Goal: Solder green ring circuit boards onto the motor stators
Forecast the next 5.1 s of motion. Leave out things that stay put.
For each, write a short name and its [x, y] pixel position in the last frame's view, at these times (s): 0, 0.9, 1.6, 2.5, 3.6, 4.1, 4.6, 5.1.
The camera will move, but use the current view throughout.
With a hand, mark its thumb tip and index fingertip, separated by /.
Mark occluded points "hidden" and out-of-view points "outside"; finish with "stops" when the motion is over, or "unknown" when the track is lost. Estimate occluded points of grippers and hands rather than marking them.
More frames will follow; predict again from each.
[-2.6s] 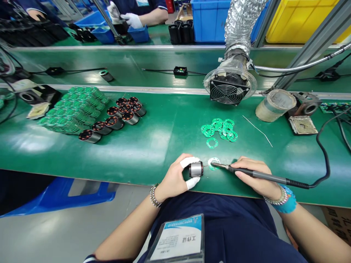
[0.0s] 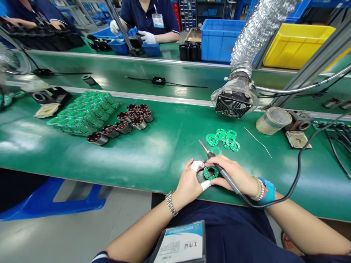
soldering iron: [222, 171] [225, 168] [238, 172] [230, 174] [227, 168] [223, 173] [222, 168] [214, 170]
left hand: [214, 181]/[209, 166] [213, 181]/[207, 169] [209, 181]/[208, 164] [206, 182]/[206, 166] [210, 185]/[208, 163] [202, 174]/[201, 176] [208, 171]/[206, 171] [209, 171]/[205, 173]
right hand: [209, 182]/[206, 165] [212, 182]/[211, 161] [228, 173]/[223, 164] [225, 174]/[218, 167] [219, 171]/[214, 163] [213, 179]/[208, 167] [212, 170]/[207, 162] [207, 170]/[199, 164]

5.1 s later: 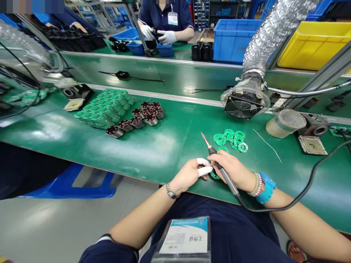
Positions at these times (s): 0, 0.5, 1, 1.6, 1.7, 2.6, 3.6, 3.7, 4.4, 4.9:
soldering iron: [221, 168] [248, 182] [252, 187] [231, 173] [230, 172] [222, 172] [254, 184] [254, 184] [253, 183] [233, 172]
left hand: [216, 170]/[212, 171] [213, 170]/[210, 171] [212, 170]/[210, 170] [211, 169]/[210, 169] [208, 169]/[208, 168] [215, 176]/[212, 173] [211, 173]/[208, 174] [210, 172]/[208, 174] [210, 172]/[208, 173] [213, 181]/[211, 175]
right hand: [214, 168]/[207, 161] [234, 178]/[229, 169] [236, 182]/[229, 177] [222, 178]/[215, 165] [220, 177]/[215, 164] [216, 170]/[209, 165] [238, 181]/[231, 172] [237, 180]/[230, 176] [237, 181]/[231, 173] [219, 178]/[217, 163]

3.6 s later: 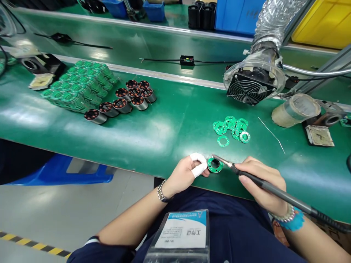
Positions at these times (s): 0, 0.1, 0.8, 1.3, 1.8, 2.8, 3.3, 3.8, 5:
soldering iron: [261, 183] [261, 183] [260, 182] [234, 166] [233, 170] [235, 172] [228, 165] [223, 171] [257, 187]
left hand: [210, 166]/[207, 167] [209, 165]/[207, 167] [209, 165]/[207, 166] [212, 174]/[210, 168] [202, 177]/[203, 169] [211, 171]/[210, 167] [218, 169]/[212, 170] [214, 166]/[211, 168] [212, 166]/[208, 170]
right hand: [241, 177]/[234, 168] [241, 177]/[233, 172] [240, 177]/[234, 169] [219, 171]/[217, 156] [220, 172]/[220, 158] [219, 172]/[221, 160] [218, 163]/[215, 156] [217, 168]/[209, 161] [243, 185]/[237, 174]

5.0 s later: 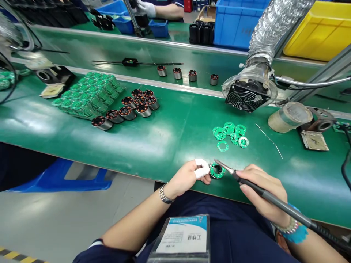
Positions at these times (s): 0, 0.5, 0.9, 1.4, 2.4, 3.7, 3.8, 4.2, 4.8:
soldering iron: [255, 188] [258, 190] [258, 191] [325, 144] [235, 176] stops
right hand: [242, 187]/[235, 176] [241, 184]/[232, 180] [241, 185]/[233, 180] [306, 138]/[307, 127] [219, 178]/[221, 166] stops

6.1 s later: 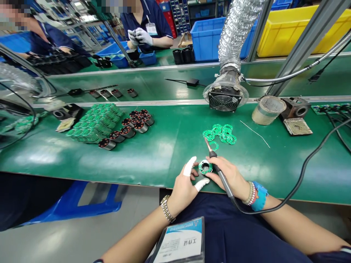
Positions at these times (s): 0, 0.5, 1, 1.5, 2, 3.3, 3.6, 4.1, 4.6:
metal motor stator with copper windings: [205, 169] [192, 166] [193, 165] [197, 161] [198, 161] [197, 164] [195, 164] [199, 163] [203, 163]
green ring circuit board: [206, 167] [192, 164] [192, 163] [197, 159] [198, 159] [196, 162] [194, 162] [199, 162] [203, 162]
left hand: [206, 178]/[198, 157] [194, 176]/[199, 170] [197, 171]/[198, 175] [196, 172]/[199, 169] [199, 170]/[197, 176] [203, 169]/[203, 171] [202, 167]/[203, 173] [203, 169]/[202, 175] [202, 170]/[203, 172]

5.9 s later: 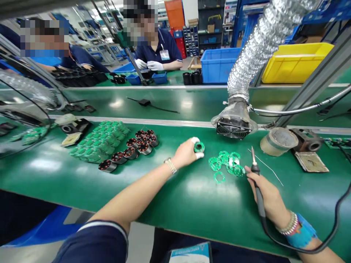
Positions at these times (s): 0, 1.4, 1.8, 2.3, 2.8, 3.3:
soldering iron: [257, 186] [239, 197] [236, 203] [238, 215] [256, 219] [230, 222]
metal motor stator with copper windings: [199, 148] [168, 133] stops
green ring circuit board: [199, 147] [167, 131] stops
metal motor stator with copper windings: hidden [152, 150] [177, 173] [201, 209] [204, 206] [204, 214]
green ring circuit board: [239, 171] [227, 195] [225, 203] [224, 210] [224, 211] hidden
left hand: [203, 155]/[201, 144] [164, 158]/[157, 142] [181, 181]/[181, 175] [199, 223]/[193, 205] [210, 226]/[207, 191] [212, 233]/[209, 206]
right hand: [249, 184]/[245, 176] [231, 203]/[227, 191] [230, 210]/[224, 199] [225, 216]/[223, 204] [242, 216]/[236, 211] [219, 219]/[216, 215]

